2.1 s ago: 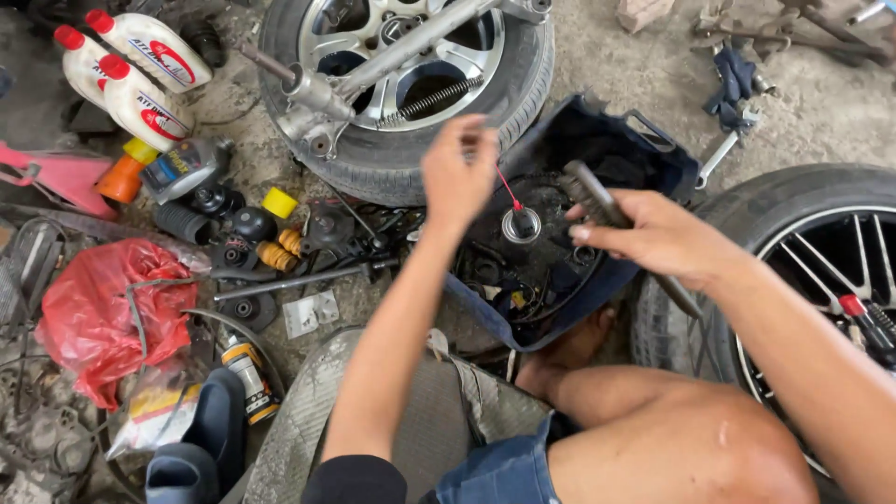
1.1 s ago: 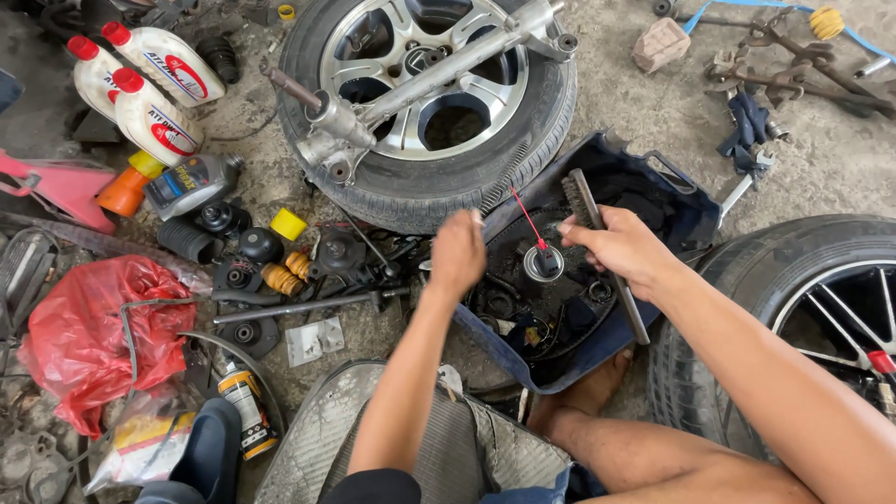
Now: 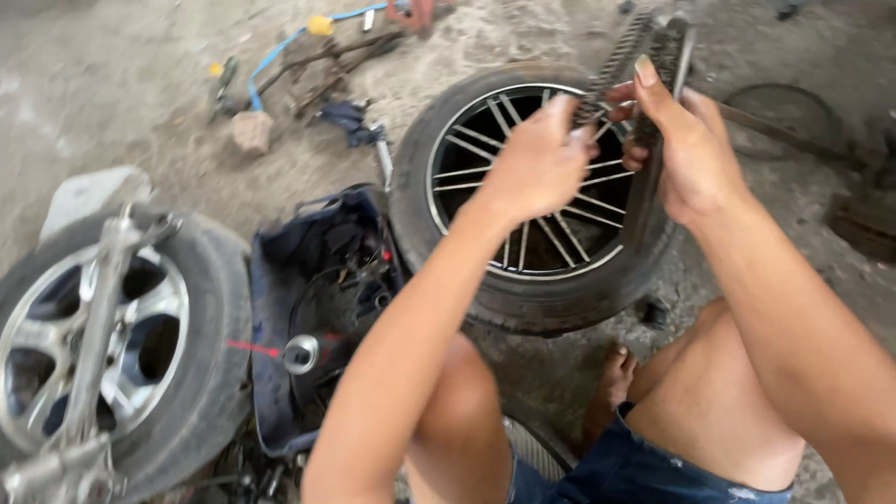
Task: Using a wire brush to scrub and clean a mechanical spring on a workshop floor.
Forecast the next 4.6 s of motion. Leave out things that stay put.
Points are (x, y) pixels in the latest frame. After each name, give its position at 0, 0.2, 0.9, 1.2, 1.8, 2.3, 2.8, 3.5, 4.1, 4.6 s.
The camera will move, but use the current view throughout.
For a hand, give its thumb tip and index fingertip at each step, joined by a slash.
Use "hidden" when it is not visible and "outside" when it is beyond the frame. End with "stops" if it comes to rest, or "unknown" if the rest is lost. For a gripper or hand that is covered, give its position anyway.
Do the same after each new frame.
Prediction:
wire brush: (661, 126) (683, 123) (607, 118) (612, 93) (609, 86) (627, 57) (615, 81) (616, 73) (685, 35) (610, 84)
long metal coil spring: (605, 77) (603, 65) (555, 86) (544, 64) (582, 42) (575, 53) (598, 35) (573, 68) (576, 70) (561, 100)
left hand: (587, 125)/(587, 127) (598, 95)/(573, 89) (545, 141)/(536, 117) (535, 114)/(533, 104) (550, 116)/(547, 97) (570, 120)/(566, 108) (557, 115)/(575, 124) (567, 124)/(546, 126) (553, 110)/(586, 126) (556, 145)/(577, 130)
right hand: (645, 66)/(613, 99) (654, 73)/(645, 91) (586, 124)/(590, 84) (593, 94)/(620, 36) (580, 114)/(611, 69) (609, 89)/(643, 21) (607, 100)/(631, 32) (620, 104)/(650, 25) (664, 42)/(694, 45) (615, 105)/(628, 84)

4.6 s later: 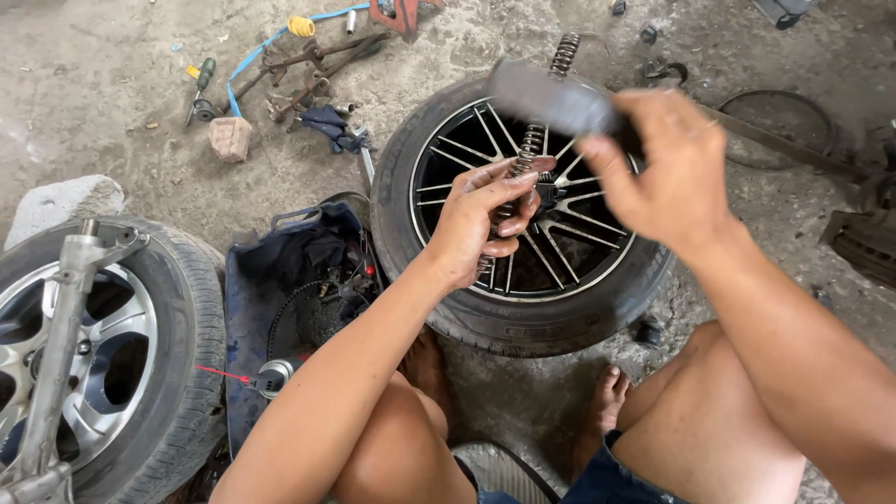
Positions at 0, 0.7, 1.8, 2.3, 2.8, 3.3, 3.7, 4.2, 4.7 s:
wire brush: (588, 115) (600, 107) (592, 121) (609, 90) (586, 123) (603, 104) (625, 89) (622, 88) (589, 120)
long metal coil spring: (532, 140) (519, 117) (531, 120) (528, 130) (550, 106) (546, 108) (527, 110) (527, 102) (539, 123)
left hand: (531, 182)/(554, 163) (524, 160)/(521, 161) (532, 156)/(531, 149) (531, 165)/(519, 139) (542, 166)/(525, 150) (526, 153)/(547, 142) (524, 160)/(518, 132) (508, 147)/(534, 147) (540, 172)/(532, 141)
right hand: (594, 140)/(608, 112) (592, 123)/(612, 116) (581, 139)/(617, 117) (601, 111)/(641, 95) (581, 150)/(609, 115) (592, 126)/(628, 101) (613, 104)/(644, 105) (609, 109)/(651, 98) (587, 145)/(605, 121)

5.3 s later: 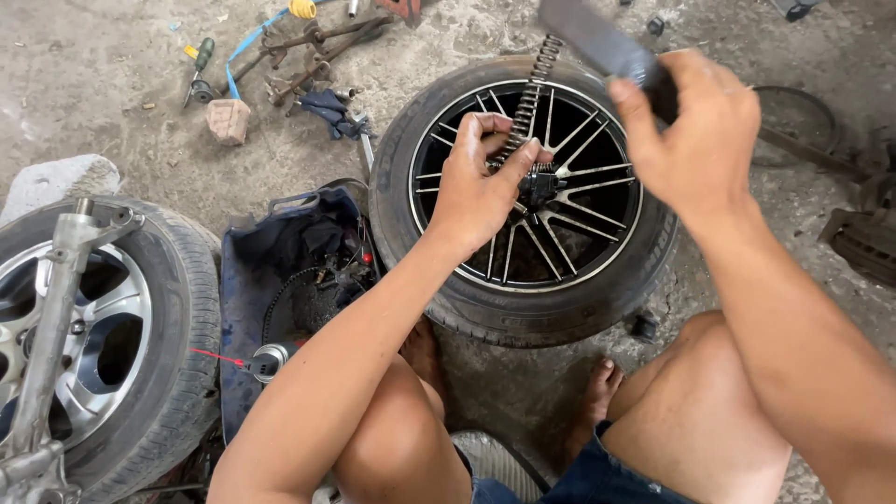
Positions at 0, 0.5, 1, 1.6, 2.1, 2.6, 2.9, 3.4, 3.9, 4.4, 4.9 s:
wire brush: (627, 63) (638, 67) (589, 110) (656, 60) (590, 106) (634, 81) (600, 105) (647, 63) (600, 103) (624, 118) (603, 129)
long metal coil spring: (529, 105) (544, 87) (577, 80) (549, 98) (544, 92) (531, 109) (544, 100) (532, 91) (549, 110) (563, 156) (524, 157)
left hand: (534, 143)/(514, 133) (528, 137)/(542, 144) (542, 143)/(563, 150) (549, 146)/(555, 147) (528, 142)/(548, 152) (534, 149)/(519, 122) (532, 141)/(535, 128) (513, 128)/(540, 132) (522, 142)/(553, 147) (548, 182)/(541, 158) (516, 140)/(526, 123)
right hand: (618, 87)/(649, 91) (633, 86)/(653, 86) (580, 131)/(616, 100) (638, 73)/(673, 80) (578, 131)/(611, 117) (620, 95)/(648, 101) (598, 130)/(621, 128) (634, 85)/(672, 84) (596, 133)/(617, 121) (582, 159)/(635, 80) (586, 153)/(610, 126)

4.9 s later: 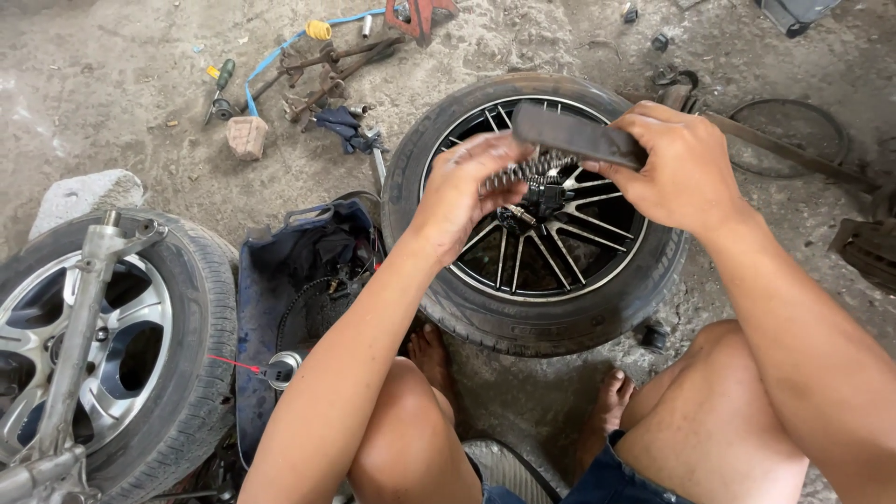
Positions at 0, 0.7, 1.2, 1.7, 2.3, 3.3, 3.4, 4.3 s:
wire brush: (605, 143) (565, 157) (596, 104) (588, 118) (595, 128) (617, 105) (666, 72) (623, 102)
long metal coil spring: (529, 169) (526, 125) (504, 87) (547, 106) (556, 102) (567, 107) (563, 108) (555, 105)
left hand: (522, 154)/(530, 138) (546, 162)/(539, 151) (499, 139)/(512, 124) (532, 158)/(507, 118) (536, 159)/(517, 151) (547, 150)/(546, 153) (539, 147)/(546, 158) (521, 137)/(550, 150)
right hand: (588, 165)/(611, 140) (523, 184)/(539, 196) (576, 127)/(570, 143) (595, 117)/(581, 170) (585, 139)/(622, 151) (609, 116)/(634, 134) (653, 74)/(701, 124) (612, 111)/(644, 131)

